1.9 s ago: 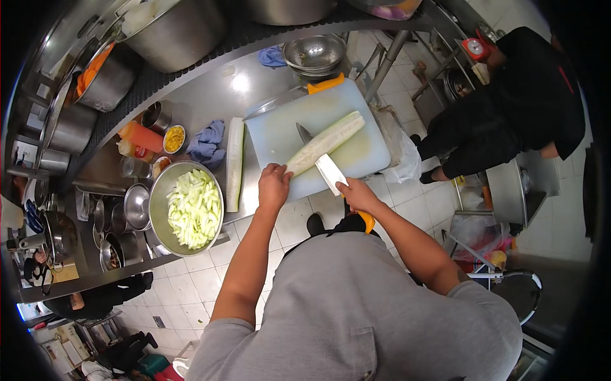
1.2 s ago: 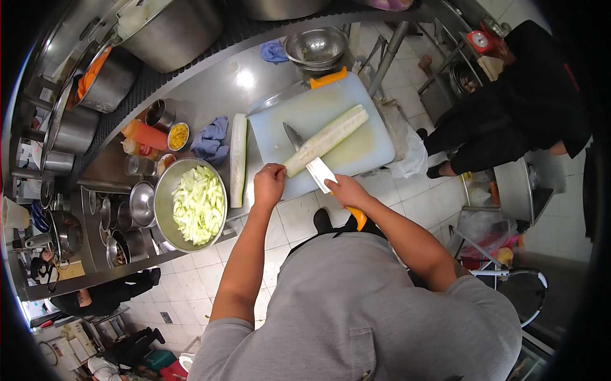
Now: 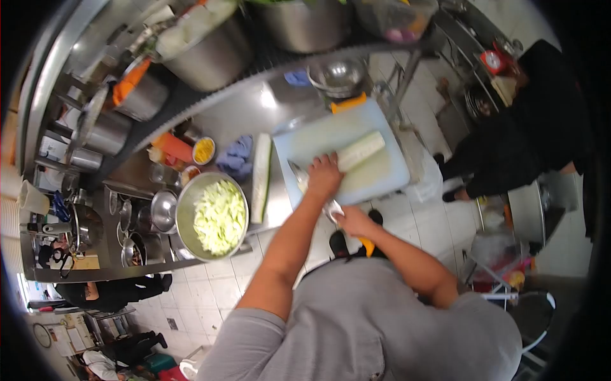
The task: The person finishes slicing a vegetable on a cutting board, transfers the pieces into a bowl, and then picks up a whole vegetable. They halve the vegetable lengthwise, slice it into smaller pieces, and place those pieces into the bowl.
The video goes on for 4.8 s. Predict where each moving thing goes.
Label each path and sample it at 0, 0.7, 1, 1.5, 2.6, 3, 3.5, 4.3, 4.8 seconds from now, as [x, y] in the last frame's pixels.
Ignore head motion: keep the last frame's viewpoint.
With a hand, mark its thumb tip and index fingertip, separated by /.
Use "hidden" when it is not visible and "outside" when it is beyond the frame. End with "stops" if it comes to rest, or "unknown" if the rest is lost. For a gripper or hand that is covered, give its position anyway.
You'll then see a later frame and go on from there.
chef's knife with orange handle: [331, 209] [341, 232] [346, 220] [391, 210] [392, 141] [368, 136] [366, 140] [361, 141] [358, 142]
peeled cucumber half: [346, 159] [341, 161] [333, 161] [356, 146] [335, 174] [336, 181] [333, 183] stops
pale strip of cucumber core: hidden [352, 147] [336, 151] [440, 138] hidden hidden hidden hidden hidden
left hand: [344, 175]/[333, 154] [343, 169]/[336, 153] [331, 160]/[331, 144] [425, 136]/[434, 124] [348, 174]/[333, 159] [358, 157]/[352, 144] [357, 155]/[353, 143] [355, 155]/[351, 148] [353, 157]/[350, 151]
right hand: [333, 215]/[341, 219] [341, 236]/[351, 239] [355, 227]/[365, 225] [404, 223]/[408, 219] [415, 155]/[417, 152] [394, 143]/[391, 139] [395, 146]/[392, 143] [391, 150]/[389, 147] [389, 156]/[387, 153]

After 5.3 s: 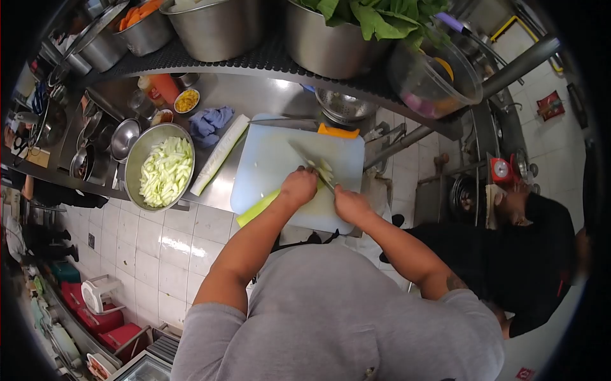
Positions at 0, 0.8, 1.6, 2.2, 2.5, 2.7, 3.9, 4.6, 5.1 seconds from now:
chef's knife with orange handle: [319, 171] [315, 173] [312, 173] [307, 174] [308, 174] [306, 175] [303, 177] [303, 166] [304, 170]
left hand: [310, 185]/[310, 177] [307, 184]/[308, 178] [303, 187]/[306, 180] [302, 188]/[303, 181] [299, 190]/[302, 184] [299, 189]/[301, 184] [297, 197]/[297, 184] [294, 187]/[295, 172] [293, 186]/[294, 177]
right hand: [342, 199]/[342, 194] [339, 199]/[339, 195] [336, 201]/[335, 196] [331, 198]/[332, 193] [329, 201]/[330, 196] [329, 201]/[329, 196] [327, 201]/[328, 197] [326, 193]/[328, 187] [328, 198]/[328, 193]

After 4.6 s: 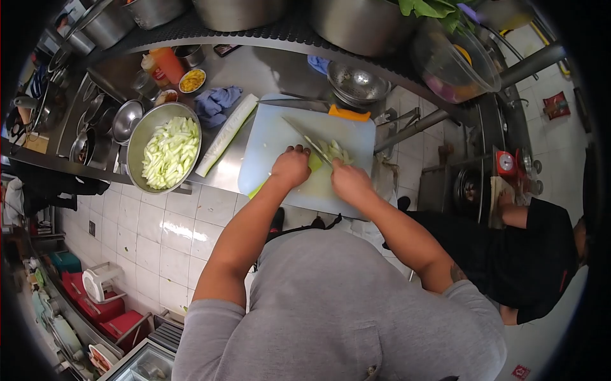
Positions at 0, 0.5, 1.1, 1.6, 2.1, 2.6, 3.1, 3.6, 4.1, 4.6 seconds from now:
left hand: [305, 168]/[305, 152] [303, 167]/[305, 158] [303, 165]/[305, 156] [300, 165]/[301, 157] [299, 167]/[301, 159] [299, 182]/[297, 159] [302, 167]/[302, 157] [302, 166]/[302, 156] [297, 171]/[299, 157] [298, 171]/[300, 159]
right hand: [338, 174]/[340, 169] [340, 179]/[340, 175] [336, 179]/[335, 174] [337, 179]/[336, 174] [337, 182]/[336, 177] [345, 177]/[347, 171] [337, 182]/[337, 179] [335, 182]/[334, 179] [337, 176]/[338, 170] [333, 184]/[332, 179]

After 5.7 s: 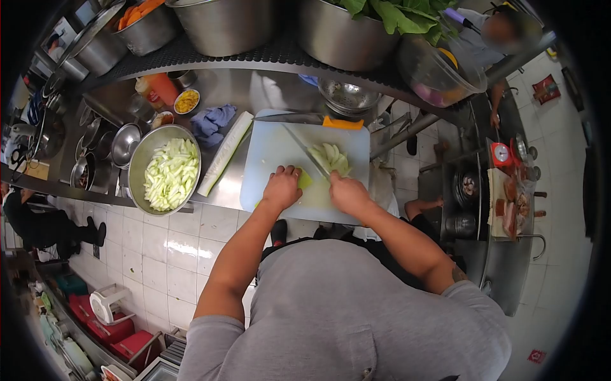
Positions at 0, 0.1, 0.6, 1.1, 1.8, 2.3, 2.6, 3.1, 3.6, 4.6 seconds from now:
chef's knife with orange handle: [313, 158] [305, 162] [306, 170] [303, 169] [302, 171] stops
right hand: [336, 188]/[338, 181] [329, 188]/[331, 181] [328, 195]/[327, 191] [325, 196]/[324, 191] [323, 199]/[322, 192] [322, 200]/[321, 193] [320, 201]/[320, 195] [320, 197]/[322, 191] [322, 191]/[322, 187] [321, 198]/[321, 190]

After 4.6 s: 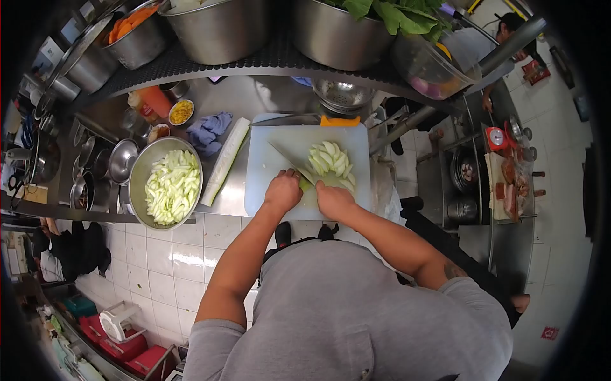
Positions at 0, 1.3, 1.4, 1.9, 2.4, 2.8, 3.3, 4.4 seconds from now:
chef's knife with orange handle: [301, 170] [322, 169] [321, 172] [314, 172] [310, 181] [308, 178] [301, 174] [295, 174]
left hand: [296, 187]/[295, 177] [292, 202]/[287, 181] [294, 201]/[291, 180] [294, 192]/[293, 176] stops
right hand: [325, 198]/[325, 190] [337, 193]/[341, 188] [340, 194]/[343, 189] [334, 198]/[338, 195] [335, 210]/[334, 207] [332, 208]/[331, 202] [323, 203]/[323, 199] [319, 202]/[319, 197]

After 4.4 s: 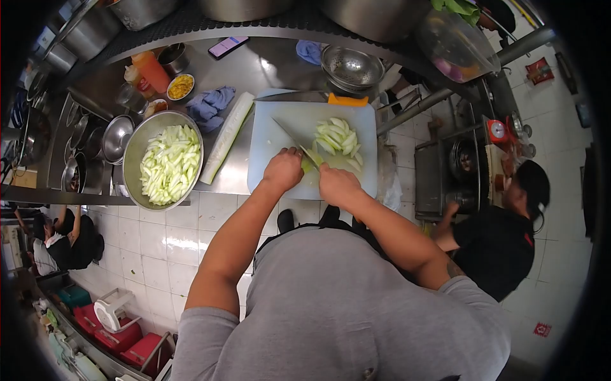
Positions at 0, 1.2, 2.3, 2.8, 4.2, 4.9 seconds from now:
left hand: [298, 171]/[297, 157] [293, 176]/[294, 160] [295, 172]/[294, 159] [292, 173]/[291, 161] [289, 181]/[290, 163] [292, 172]/[295, 160]

